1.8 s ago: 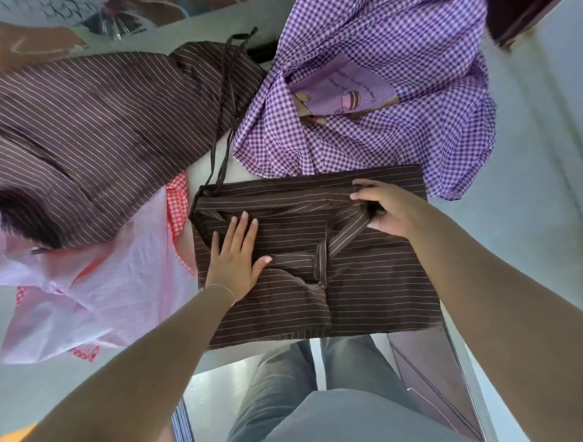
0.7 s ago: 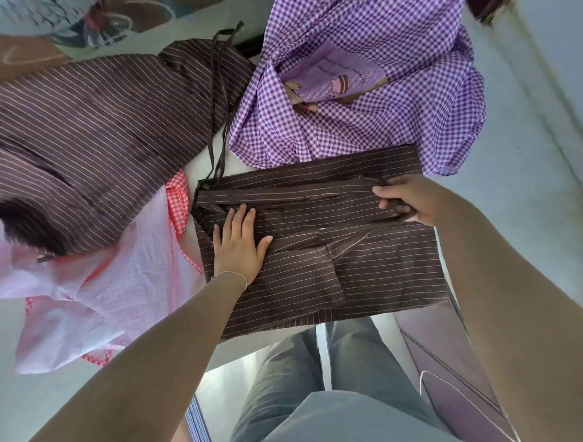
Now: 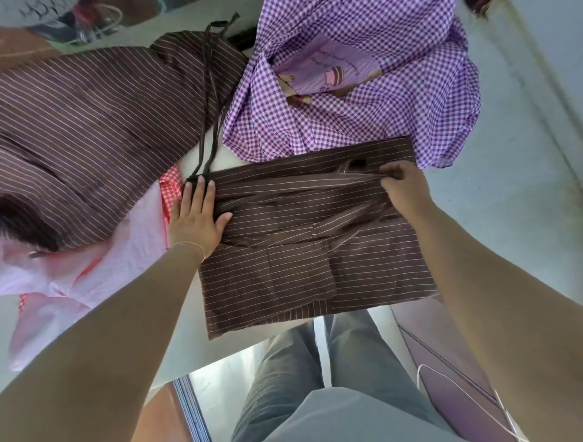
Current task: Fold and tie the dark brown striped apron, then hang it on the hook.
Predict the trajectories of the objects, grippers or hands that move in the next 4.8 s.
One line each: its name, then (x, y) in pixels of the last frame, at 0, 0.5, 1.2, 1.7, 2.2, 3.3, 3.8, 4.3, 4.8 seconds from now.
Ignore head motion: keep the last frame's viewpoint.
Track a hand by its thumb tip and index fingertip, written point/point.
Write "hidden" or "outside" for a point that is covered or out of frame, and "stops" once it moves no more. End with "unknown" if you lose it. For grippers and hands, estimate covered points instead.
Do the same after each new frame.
dark brown striped apron: (314, 237) (313, 235) (314, 237) (313, 239) (296, 257) (294, 230) (310, 229) (317, 226) (314, 222)
left hand: (227, 209)/(208, 182) (273, 287)/(266, 250) (255, 334)/(260, 290) (247, 309)/(271, 278) (222, 291)/(226, 285) (254, 251)/(246, 226) (275, 255)/(256, 225) (284, 234)/(267, 210) (283, 228)/(268, 201)
right hand: (378, 178)/(379, 169) (333, 228)/(350, 248) (328, 294)/(336, 278) (293, 325)/(300, 277) (319, 279)/(311, 259) (298, 206)/(308, 190) (387, 186)/(395, 173) (322, 235)/(317, 209) (385, 205)/(393, 184)

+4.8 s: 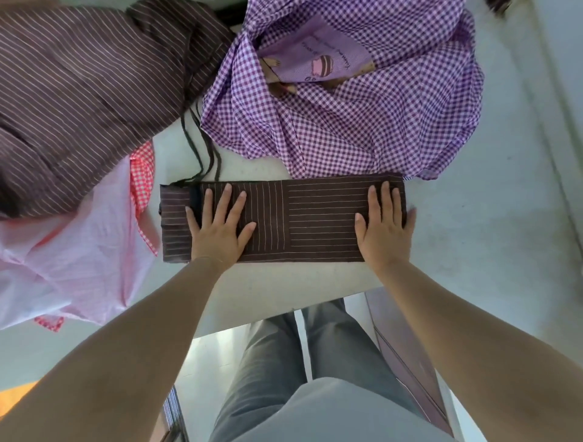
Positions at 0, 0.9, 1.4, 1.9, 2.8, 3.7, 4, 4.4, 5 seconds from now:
dark brown striped apron: (284, 221) (271, 230) (240, 213) (219, 233) (216, 233) (207, 220) (224, 228) (221, 226) (209, 225)
left hand: (251, 223)/(239, 193) (273, 280)/(285, 243) (235, 239)/(243, 233) (192, 258)/(210, 264) (176, 221)/(175, 221) (230, 244)/(214, 215) (199, 271)/(215, 241) (198, 273)/(193, 236) (186, 241)/(184, 246)
right hand: (359, 212)/(373, 190) (289, 225)/(273, 211) (298, 237)/(289, 233) (246, 262)/(258, 217) (240, 223)/(249, 207) (227, 217)/(216, 201) (275, 218)/(237, 213) (270, 238)/(236, 213) (232, 218)/(246, 206)

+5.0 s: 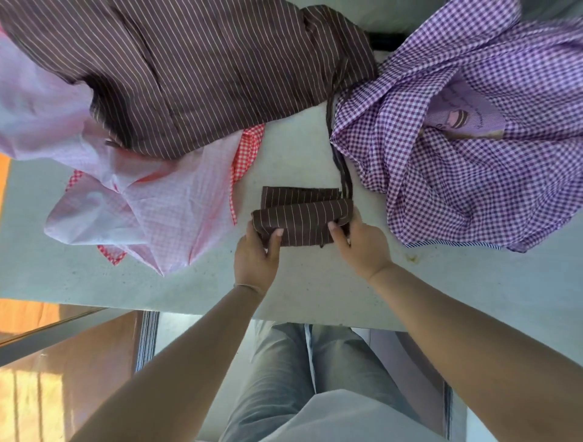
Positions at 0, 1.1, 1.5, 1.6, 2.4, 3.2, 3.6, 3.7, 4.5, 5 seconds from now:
dark brown striped apron: (302, 219) (304, 230) (309, 241) (312, 247) (383, 236) (355, 215) (310, 131) (318, 138) (311, 236) (317, 237)
left hand: (280, 226)/(269, 229) (300, 230)/(281, 203) (309, 235)/(302, 209) (316, 237)/(316, 221) (393, 247)/(399, 212) (359, 193)/(349, 185) (272, 93)/(274, 99) (282, 97)/(283, 103) (295, 237)/(283, 210) (311, 257)/(309, 233)
right hand: (330, 221)/(337, 213) (310, 204)/(338, 220) (308, 226)/(308, 209) (316, 217)/(315, 203) (454, 111)/(426, 138) (458, 113)/(463, 166) (383, 164)/(367, 194) (402, 141)/(384, 166) (350, 268)/(314, 249) (328, 248)/(324, 238)

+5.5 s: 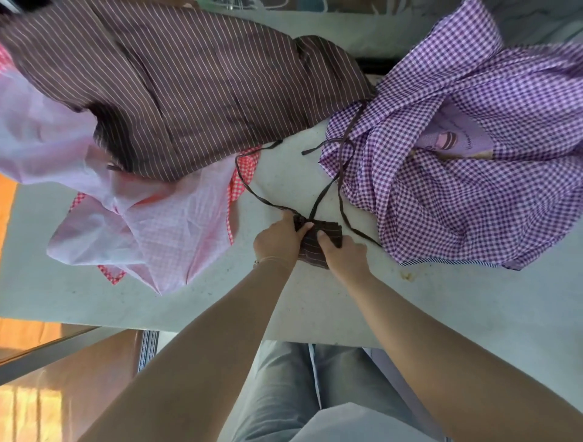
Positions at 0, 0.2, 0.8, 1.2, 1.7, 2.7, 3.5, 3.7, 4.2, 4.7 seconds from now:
dark brown striped apron: (315, 242) (315, 246) (312, 238) (288, 262) (260, 223) (258, 215) (261, 215) (229, 115) (276, 235) (302, 281)
left hand: (308, 218)/(288, 221) (307, 224)/(289, 231) (309, 232)/(302, 222) (273, 228)/(279, 216) (237, 206)/(243, 170) (250, 190)/(240, 149) (199, 163)/(233, 132) (171, 88)/(173, 88) (264, 180)/(260, 173) (300, 214)/(300, 218)
right hand: (320, 231)/(333, 242) (317, 226)/(324, 239) (322, 219)/(328, 205) (329, 187)/(305, 199) (269, 163)/(262, 198) (241, 125)/(276, 166) (273, 129)/(270, 167) (273, 188)/(284, 225) (275, 207)/(278, 198) (303, 178)/(306, 193)

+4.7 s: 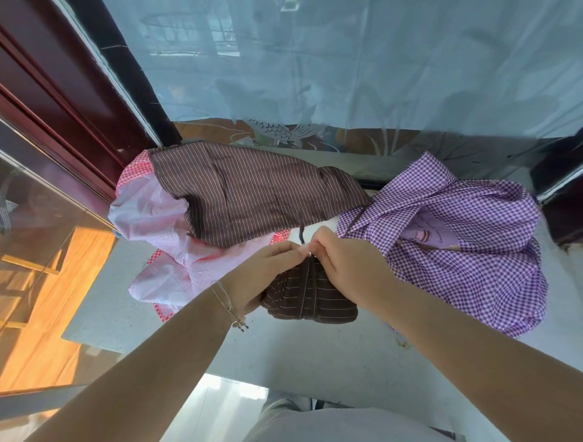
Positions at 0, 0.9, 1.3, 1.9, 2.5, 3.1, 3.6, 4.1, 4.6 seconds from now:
dark brown striped apron: (310, 292) (287, 240) (278, 277) (304, 234) (327, 286) (339, 271) (308, 255) (300, 202) (307, 273)
left hand: (311, 252)/(311, 259) (272, 229)/(278, 220) (271, 254)/(287, 240) (291, 224)/(288, 210) (313, 318)/(329, 315) (317, 285)/(332, 268) (293, 257)/(301, 216) (285, 191)/(286, 200) (332, 235)/(321, 242)
right hand: (313, 233)/(316, 247) (349, 215)/(351, 231) (377, 214)/(370, 221) (306, 255)/(306, 265) (293, 241)/(291, 267) (322, 214)/(319, 260) (348, 211)/(360, 233) (322, 260)/(307, 265) (358, 208)/(364, 236)

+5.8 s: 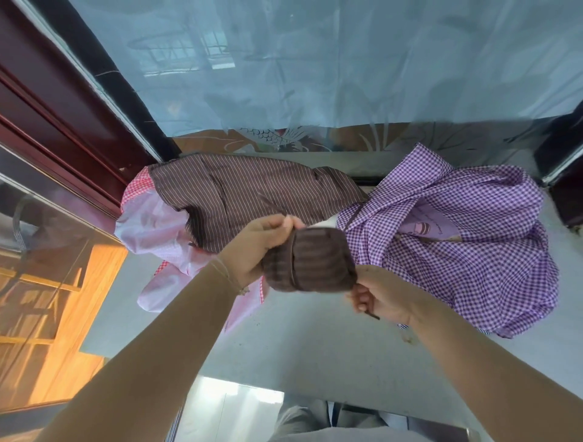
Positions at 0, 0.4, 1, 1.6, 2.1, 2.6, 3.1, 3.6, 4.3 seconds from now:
dark brown striped apron: (310, 261) (308, 300) (265, 262) (243, 239) (306, 331) (294, 354) (301, 321) (294, 300) (299, 296)
left hand: (299, 223)/(304, 233) (310, 252)/(316, 266) (258, 222)/(265, 232) (233, 215)/(239, 229) (296, 277)/(307, 291) (295, 308)/(302, 313) (302, 277)/(309, 286) (297, 260)/(296, 272) (299, 252)/(299, 256)
right hand: (337, 271)/(350, 287) (340, 237)/(354, 260) (412, 190)/(403, 196) (307, 258)/(319, 276) (328, 225)/(313, 240) (317, 266)/(307, 283) (305, 243)/(302, 253) (296, 221)/(303, 214) (291, 275)/(289, 272)

